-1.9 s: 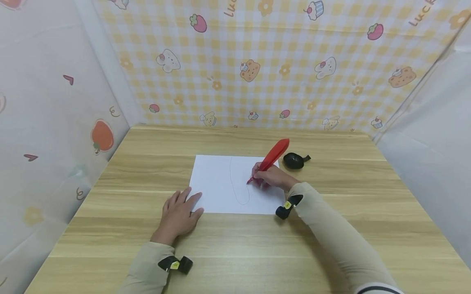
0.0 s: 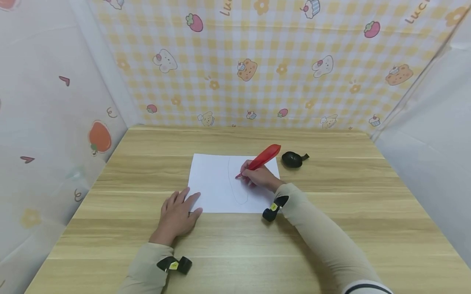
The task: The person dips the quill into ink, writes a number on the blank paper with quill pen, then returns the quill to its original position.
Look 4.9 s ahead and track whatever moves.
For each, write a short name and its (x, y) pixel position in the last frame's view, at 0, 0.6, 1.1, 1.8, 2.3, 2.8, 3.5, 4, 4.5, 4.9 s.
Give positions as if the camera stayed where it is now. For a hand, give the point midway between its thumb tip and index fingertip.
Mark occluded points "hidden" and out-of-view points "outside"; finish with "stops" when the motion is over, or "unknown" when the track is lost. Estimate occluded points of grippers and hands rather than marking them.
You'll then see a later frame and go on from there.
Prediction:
red feather quill pen: (261, 159) (258, 161) (257, 162) (256, 163) (259, 160) (269, 157) (286, 156) (306, 158) (324, 164) (317, 169)
right hand: (239, 174) (236, 176) (234, 178) (234, 179) (235, 177) (244, 171) (261, 167) (282, 161) (304, 157) (307, 160)

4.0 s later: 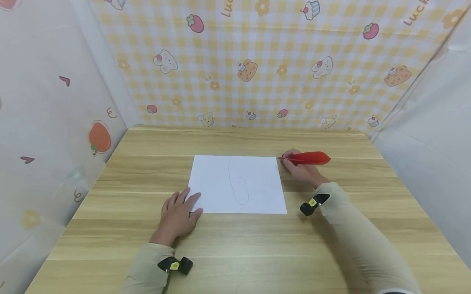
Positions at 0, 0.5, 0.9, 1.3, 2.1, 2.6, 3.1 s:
red feather quill pen: (306, 158) (324, 164) (317, 169) (316, 173) (314, 180) stops
right hand: (282, 161) (304, 157) (307, 160) (307, 161) (308, 165) (307, 167) (311, 164)

